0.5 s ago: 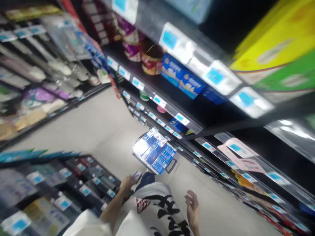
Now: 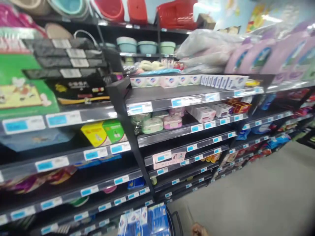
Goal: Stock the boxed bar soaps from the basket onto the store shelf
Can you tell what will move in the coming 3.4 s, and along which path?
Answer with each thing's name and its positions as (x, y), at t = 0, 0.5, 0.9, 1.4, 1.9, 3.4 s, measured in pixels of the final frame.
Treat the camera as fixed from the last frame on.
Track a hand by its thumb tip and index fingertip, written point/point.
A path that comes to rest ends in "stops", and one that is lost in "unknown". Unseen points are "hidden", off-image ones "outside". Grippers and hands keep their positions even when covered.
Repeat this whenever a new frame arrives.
white boxed bar soap: hidden hidden (201, 210) (213, 219) outside (208, 229)

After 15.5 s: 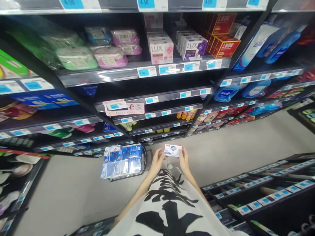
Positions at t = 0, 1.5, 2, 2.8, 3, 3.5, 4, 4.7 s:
white boxed bar soap: (173, 151) (166, 154) (166, 154) (163, 151) (166, 153) (175, 153) (173, 154) (169, 154)
left hand: (165, 153)/(164, 149) (163, 158)/(162, 147) (162, 156)/(162, 148) (162, 156)/(159, 151) (165, 159)/(163, 153) (167, 163)/(171, 163) (165, 163)/(170, 161) (168, 163)/(166, 154)
right hand: (179, 149)/(178, 146) (173, 157)/(173, 155) (173, 156)/(173, 151) (161, 159)/(171, 144) (168, 153)/(170, 145) (183, 149)/(168, 147) (181, 150)/(166, 147) (174, 153)/(169, 148)

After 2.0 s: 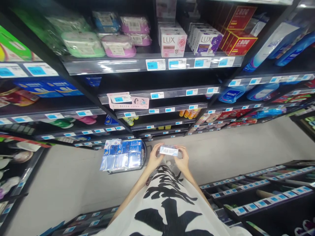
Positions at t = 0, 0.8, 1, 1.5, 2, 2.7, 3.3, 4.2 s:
white boxed bar soap: (169, 151) (166, 148) (168, 150) (178, 151) (176, 151) (172, 152) (167, 153) (165, 151)
left hand: (164, 153)/(164, 145) (164, 153)/(161, 148) (168, 156)/(166, 150) (169, 160)/(174, 161) (168, 160)/(173, 159) (170, 160)/(168, 151) (161, 153)/(165, 155) (162, 155)/(162, 150)
right hand: (175, 153)/(176, 149) (163, 156)/(173, 142) (170, 150)/(172, 142) (186, 147)/(170, 144) (185, 148)/(169, 144) (177, 151)/(171, 145) (174, 150)/(172, 147) (167, 155)/(169, 147)

